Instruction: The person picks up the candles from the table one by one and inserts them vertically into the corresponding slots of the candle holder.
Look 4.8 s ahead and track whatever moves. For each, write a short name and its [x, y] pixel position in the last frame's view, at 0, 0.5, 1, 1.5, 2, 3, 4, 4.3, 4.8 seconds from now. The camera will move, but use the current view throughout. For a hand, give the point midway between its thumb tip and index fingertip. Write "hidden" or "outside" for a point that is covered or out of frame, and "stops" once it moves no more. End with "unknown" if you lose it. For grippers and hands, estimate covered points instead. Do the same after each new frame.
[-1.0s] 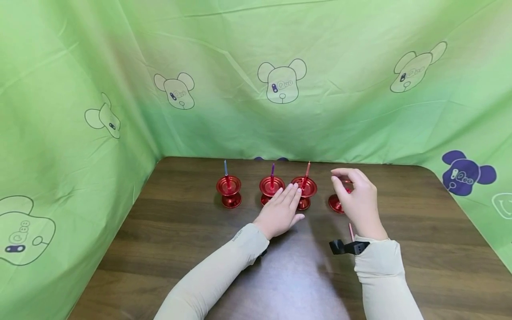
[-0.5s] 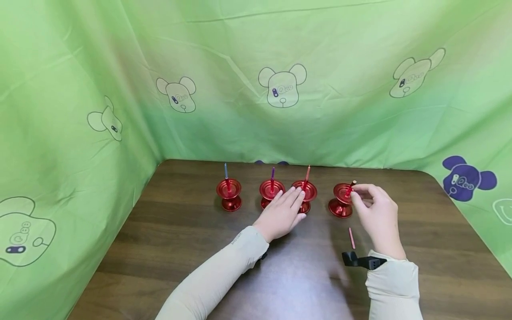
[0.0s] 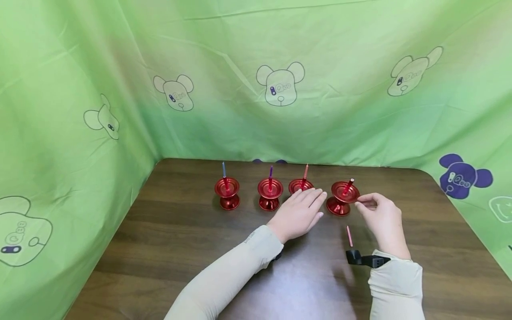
pink candle: [349, 236] [349, 236] [350, 239] [352, 239] [357, 239] [359, 226] [359, 211] [359, 206] [361, 198]
left hand: [338, 203] [352, 206] unknown
right hand: [371, 202] [366, 223] [362, 232] [366, 235] [370, 234] [368, 217] [371, 202] [373, 197] [378, 188]

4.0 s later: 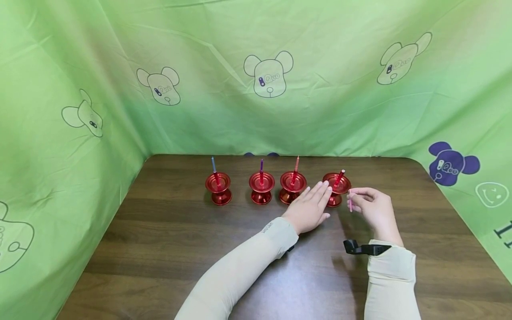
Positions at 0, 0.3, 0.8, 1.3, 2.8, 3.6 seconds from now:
pink candle: [350, 203] [350, 197] [352, 189] [350, 179] [345, 167] [344, 167]
right hand: [362, 193] [364, 188] [368, 179] [369, 170] [363, 157] [362, 159]

